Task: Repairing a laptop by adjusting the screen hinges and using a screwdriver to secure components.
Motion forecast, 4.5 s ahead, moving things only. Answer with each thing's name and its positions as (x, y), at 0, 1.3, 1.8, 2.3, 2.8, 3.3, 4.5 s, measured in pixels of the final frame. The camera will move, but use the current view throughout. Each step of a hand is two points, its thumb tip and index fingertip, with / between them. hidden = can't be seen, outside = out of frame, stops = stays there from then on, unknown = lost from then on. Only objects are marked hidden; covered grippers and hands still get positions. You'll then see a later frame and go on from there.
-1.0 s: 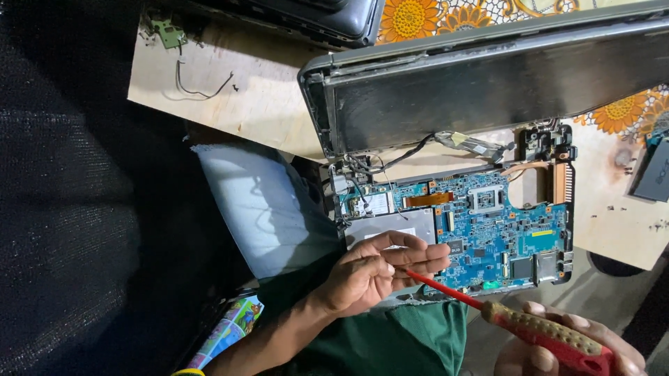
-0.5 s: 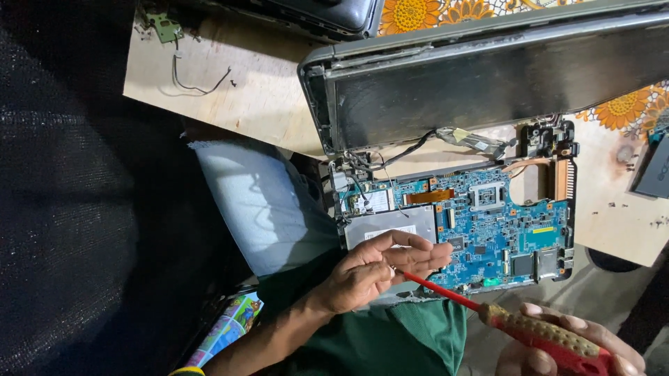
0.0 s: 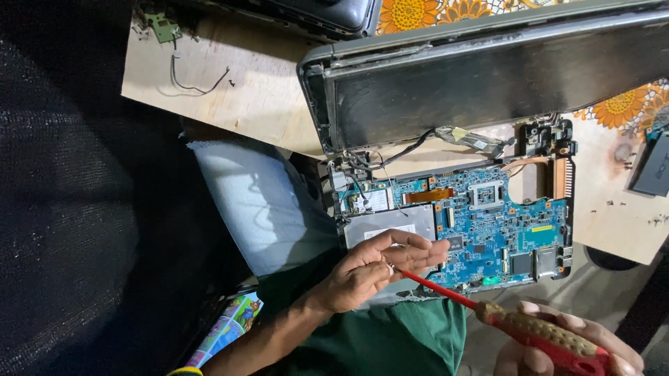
red screwdriver with tan grip: (507, 322) (511, 326) (489, 342) (499, 323) (506, 331) (521, 286) (406, 196)
left hand: (399, 263)/(428, 248) (397, 275)/(429, 259) (397, 268)/(427, 252) (391, 274)/(430, 258) (389, 266)/(420, 247) (377, 282)/(400, 267) (354, 267)/(363, 267)
right hand: (562, 339)/(575, 320) (524, 354)/(516, 331) (548, 357)/(519, 332) (545, 338)/(560, 325) (528, 363)/(556, 330) (547, 313)/(605, 296) (458, 225)/(455, 189)

